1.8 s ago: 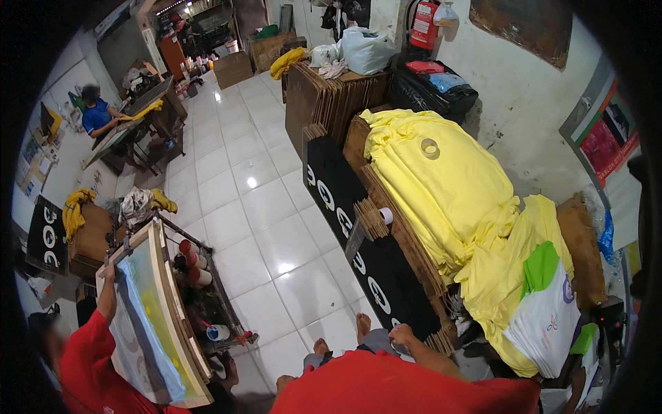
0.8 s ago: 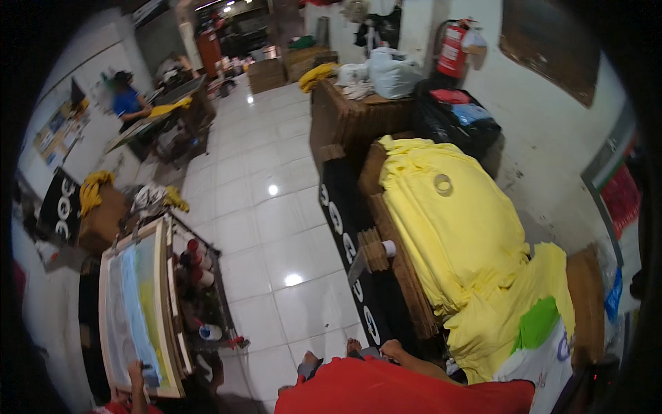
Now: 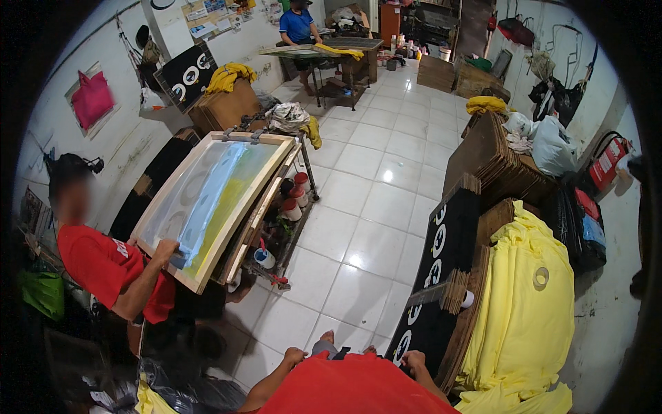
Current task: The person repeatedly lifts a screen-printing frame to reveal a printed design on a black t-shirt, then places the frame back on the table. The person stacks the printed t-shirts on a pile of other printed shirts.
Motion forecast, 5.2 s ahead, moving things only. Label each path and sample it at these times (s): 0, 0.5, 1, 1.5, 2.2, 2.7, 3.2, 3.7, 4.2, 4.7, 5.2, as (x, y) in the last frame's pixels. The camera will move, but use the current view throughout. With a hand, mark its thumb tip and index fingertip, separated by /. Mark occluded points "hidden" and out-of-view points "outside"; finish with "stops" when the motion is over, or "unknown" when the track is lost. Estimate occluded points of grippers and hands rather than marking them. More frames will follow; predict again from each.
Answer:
board with printed black t-shirt: hidden hidden hidden hidden hidden hidden hidden hidden (226, 214) (216, 196) (209, 190)
left hand: (308, 353)/(305, 357) (310, 350)/(307, 354) (307, 351)/(305, 355) (309, 350)/(307, 354) (309, 347)/(307, 351) (310, 347)/(307, 351) (309, 347)/(307, 350) (307, 346)/(305, 351) (295, 347)/(295, 350) (217, 282)/(217, 285) (208, 260)/(206, 257)
right hand: (406, 355)/(404, 357) (404, 362)/(403, 365) (403, 357)/(402, 360) (406, 351)/(405, 354) (404, 352)/(402, 356) (404, 352)/(402, 355) (404, 350)/(402, 353) (403, 348)/(403, 352) (393, 344)/(394, 344) (366, 321)/(365, 322) (247, 213)/(246, 216)

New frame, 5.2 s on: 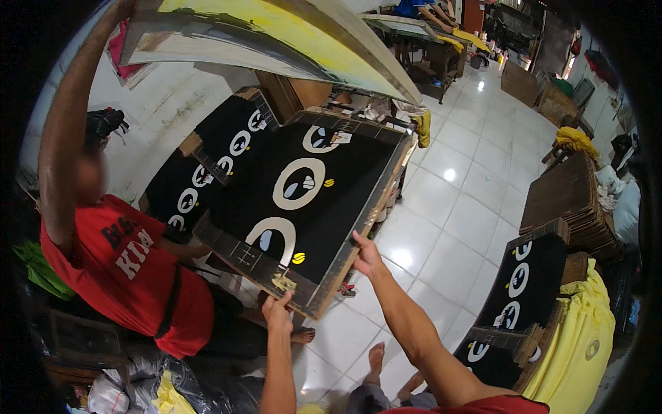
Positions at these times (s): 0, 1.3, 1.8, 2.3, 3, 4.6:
board with printed black t-shirt: (300, 191) (588, 315) (572, 363) (528, 405) (493, 390) (528, 281)
left hand: (289, 292)/(284, 287) (621, 156)/(592, 153) unknown
right hand: (353, 237)/(348, 237) outside outside outside (487, 410)/(493, 406) (528, 298)/(531, 299)

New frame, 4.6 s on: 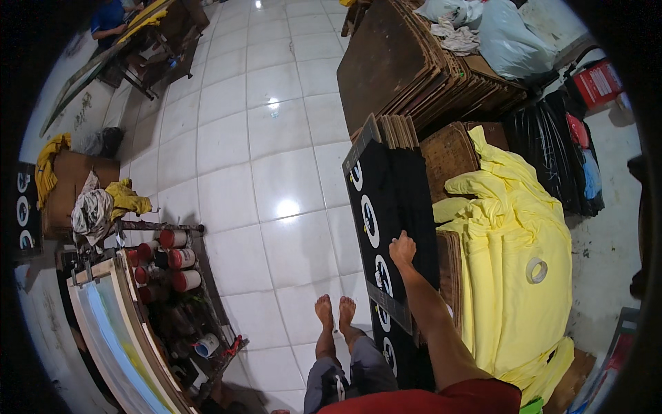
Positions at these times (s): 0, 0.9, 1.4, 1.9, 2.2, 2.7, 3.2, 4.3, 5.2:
left hand: (280, 411)/(282, 413) (269, 401)/(272, 401) (252, 370)/(251, 371) (247, 371)/(247, 372) (241, 365)/(241, 365) (256, 369)/(257, 370) (262, 355)/(261, 356) outside outside
right hand: (395, 241)/(402, 234) (403, 247)/(411, 241) (409, 297)/(415, 287) (409, 290)/(415, 282) (412, 289)/(416, 282) (415, 298)/(421, 289) (404, 348)/(409, 342) (401, 379)/(405, 380) (373, 375)/(376, 376)

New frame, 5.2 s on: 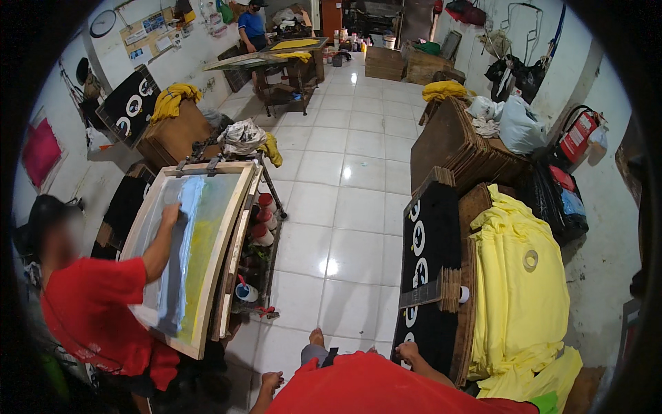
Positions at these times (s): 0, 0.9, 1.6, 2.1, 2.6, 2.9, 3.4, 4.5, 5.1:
board with printed black t-shirt: hidden (216, 296) (185, 244) (177, 240) (257, 274) (343, 278) (463, 241) (417, 338) (427, 386)
left hand: (283, 373)/(282, 376) (280, 360)/(280, 363) (198, 331)/(201, 334) (195, 332)/(196, 336) (179, 331)/(177, 329) (207, 223)/(199, 218) (377, 39)/(353, 58) (449, 374)/(450, 358) outside
right hand: (396, 349)/(397, 352) (404, 334)/(403, 334) (280, 296)/(280, 293) (224, 255)/(222, 252) (341, 324)/(336, 309) (433, 374)/(428, 351) (492, 404)/(495, 375) (446, 385)/(444, 378) (432, 396)/(434, 394)

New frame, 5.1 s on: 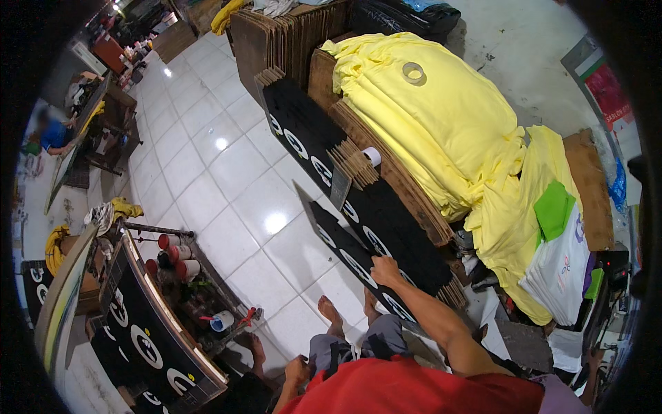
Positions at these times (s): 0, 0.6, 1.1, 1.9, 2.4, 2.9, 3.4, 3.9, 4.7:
board with printed black t-shirt: (360, 264) (387, 239) (389, 235) (384, 235) (386, 236) (384, 244) (340, 231) stops
left hand: (313, 364)/(305, 361) (307, 359)/(301, 360) (309, 360)/(303, 362) (309, 360)/(304, 362) (305, 360)/(301, 362) (303, 348)/(299, 350) (293, 345)/(291, 348) (302, 341)/(303, 345) (307, 336)/(311, 340)
right hand: (374, 269)/(376, 265) (397, 261)/(399, 257) (397, 256)/(399, 251) (400, 250)/(401, 247) (400, 250)/(403, 245) (403, 261)/(406, 256) (387, 282)/(391, 279) (389, 254)/(391, 258) (368, 234)/(369, 237)

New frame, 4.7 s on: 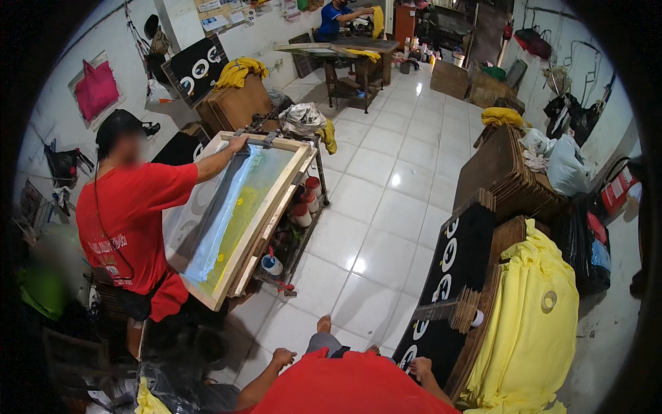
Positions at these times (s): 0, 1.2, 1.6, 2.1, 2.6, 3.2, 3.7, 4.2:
left hand: (297, 353)/(293, 358) (288, 336)/(287, 340) (289, 339)/(287, 343) (290, 344)/(289, 348) (286, 341)/(285, 344) stops
right hand: (412, 360)/(411, 361) (411, 338)/(410, 339) (411, 340)/(410, 342) (409, 333)/(409, 335) stops

